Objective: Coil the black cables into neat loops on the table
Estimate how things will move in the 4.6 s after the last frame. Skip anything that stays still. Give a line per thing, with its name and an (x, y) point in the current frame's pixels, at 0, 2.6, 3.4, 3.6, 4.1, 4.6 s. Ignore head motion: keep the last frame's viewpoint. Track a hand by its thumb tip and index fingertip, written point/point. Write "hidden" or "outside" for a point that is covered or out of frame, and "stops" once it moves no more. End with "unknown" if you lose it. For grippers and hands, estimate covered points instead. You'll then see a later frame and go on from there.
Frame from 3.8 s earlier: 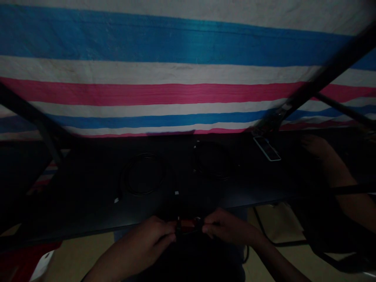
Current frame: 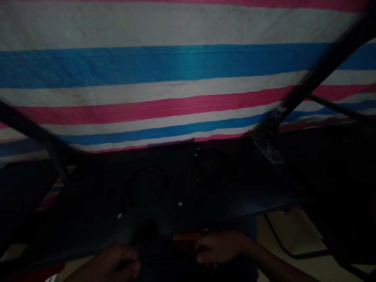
black cable: (167, 258) (151, 221) (191, 210) (192, 212) (173, 198) (192, 229)
right hand: (198, 264)/(198, 267) (198, 223)/(192, 226) (184, 203)/(182, 209) (182, 213)/(179, 220) (210, 207)/(214, 220) (189, 227)/(189, 236)

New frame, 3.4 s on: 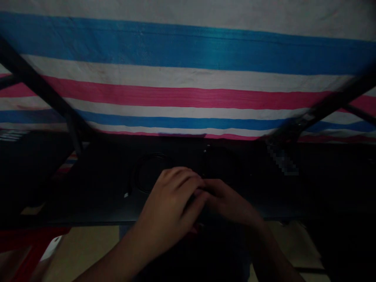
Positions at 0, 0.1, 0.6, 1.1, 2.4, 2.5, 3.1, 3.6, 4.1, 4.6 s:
black cable: (203, 202) (201, 205) (186, 187) (201, 221) (179, 155) (186, 156) (192, 192) (198, 216) (184, 190) (212, 192)
left hand: (205, 197)/(207, 196) (205, 183)/(200, 190) (152, 159)/(152, 178) (204, 206)/(198, 225) (137, 154)/(140, 174) (147, 157)/(149, 177) (151, 177)/(158, 171) (211, 221)/(209, 222) (152, 165)/(147, 189) (195, 180)/(190, 176)
right hand: (195, 194)/(192, 200) (192, 204)/(187, 210) (221, 203)/(221, 217) (196, 218)/(194, 226) (203, 228)/(198, 251) (208, 213)/(191, 223) (214, 190)/(206, 200) (200, 227)/(199, 234) (211, 207)/(206, 216) (239, 177)/(239, 175)

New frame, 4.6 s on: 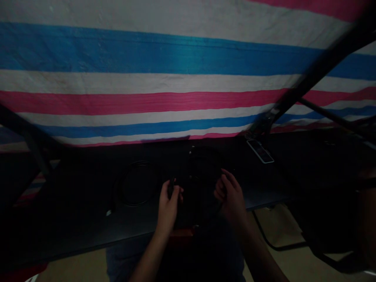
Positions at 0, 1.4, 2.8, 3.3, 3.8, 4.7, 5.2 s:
black cable: (197, 193) (207, 166) stops
black cable: (139, 184) (139, 184) (156, 204) (127, 243) (133, 251) (126, 262) (181, 263)
left hand: (180, 184)/(176, 180) (120, 175)/(116, 171) (167, 178)/(159, 183) (144, 195)/(126, 214) (159, 198)/(144, 217) (180, 260)/(177, 268) (161, 266)/(164, 277)
right hand: (221, 174)/(221, 172) (194, 189)/(190, 190) (188, 188)/(187, 197) unknown

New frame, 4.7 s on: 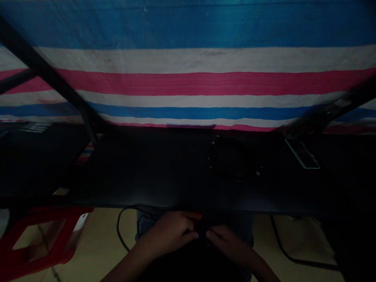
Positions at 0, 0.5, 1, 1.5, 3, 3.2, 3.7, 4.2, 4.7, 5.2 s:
black cable: (150, 223) (194, 239) (193, 235) (187, 225) (191, 229) (188, 231) (191, 225) (192, 222) (190, 221) (182, 221)
left hand: (196, 236)/(192, 242) (177, 235)/(179, 244) (182, 235)/(186, 242) (179, 223)/(184, 230) (176, 230)/(181, 240) (184, 231)/(183, 240) (177, 230)/(179, 239) (176, 225)/(178, 236) (172, 223)/(170, 236) (176, 224)/(175, 230)
right hand: (205, 232)/(207, 247) (223, 247)/(231, 259) (203, 235)/(210, 248) (194, 224)/(196, 238) (198, 231)/(202, 245) (192, 235)/(195, 247) (199, 227)/(201, 236) (207, 222)/(212, 232) (207, 226)/(214, 237) (186, 228)/(193, 240)

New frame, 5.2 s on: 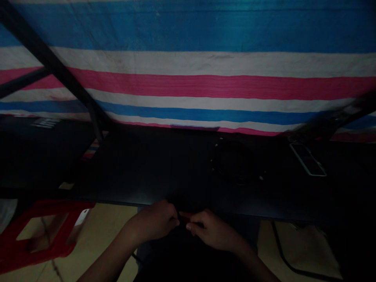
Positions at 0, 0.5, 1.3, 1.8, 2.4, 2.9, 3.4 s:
black cable: (183, 222) (185, 222) (190, 239) (189, 242) (189, 236) (189, 234) (180, 175)
left hand: (177, 224)/(176, 230) (172, 225)/(169, 235) (178, 230)/(179, 233) (172, 247)/(173, 259) (159, 244)/(152, 256) (141, 240)/(137, 255) unknown
right hand: (187, 228)/(193, 241) (197, 227)/(200, 238) (200, 248)/(205, 252) (203, 246)/(212, 258) (219, 236)/(232, 252) (239, 232)/(246, 239) (255, 198)/(262, 209)

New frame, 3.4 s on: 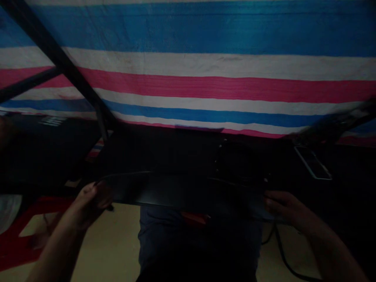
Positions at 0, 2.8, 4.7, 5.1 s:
black cable: (185, 175) (176, 188) (193, 198) (210, 209)
right hand: (262, 200)/(268, 211) (262, 200)/(274, 215) (216, 191)/(214, 198) (210, 217)/(208, 217)

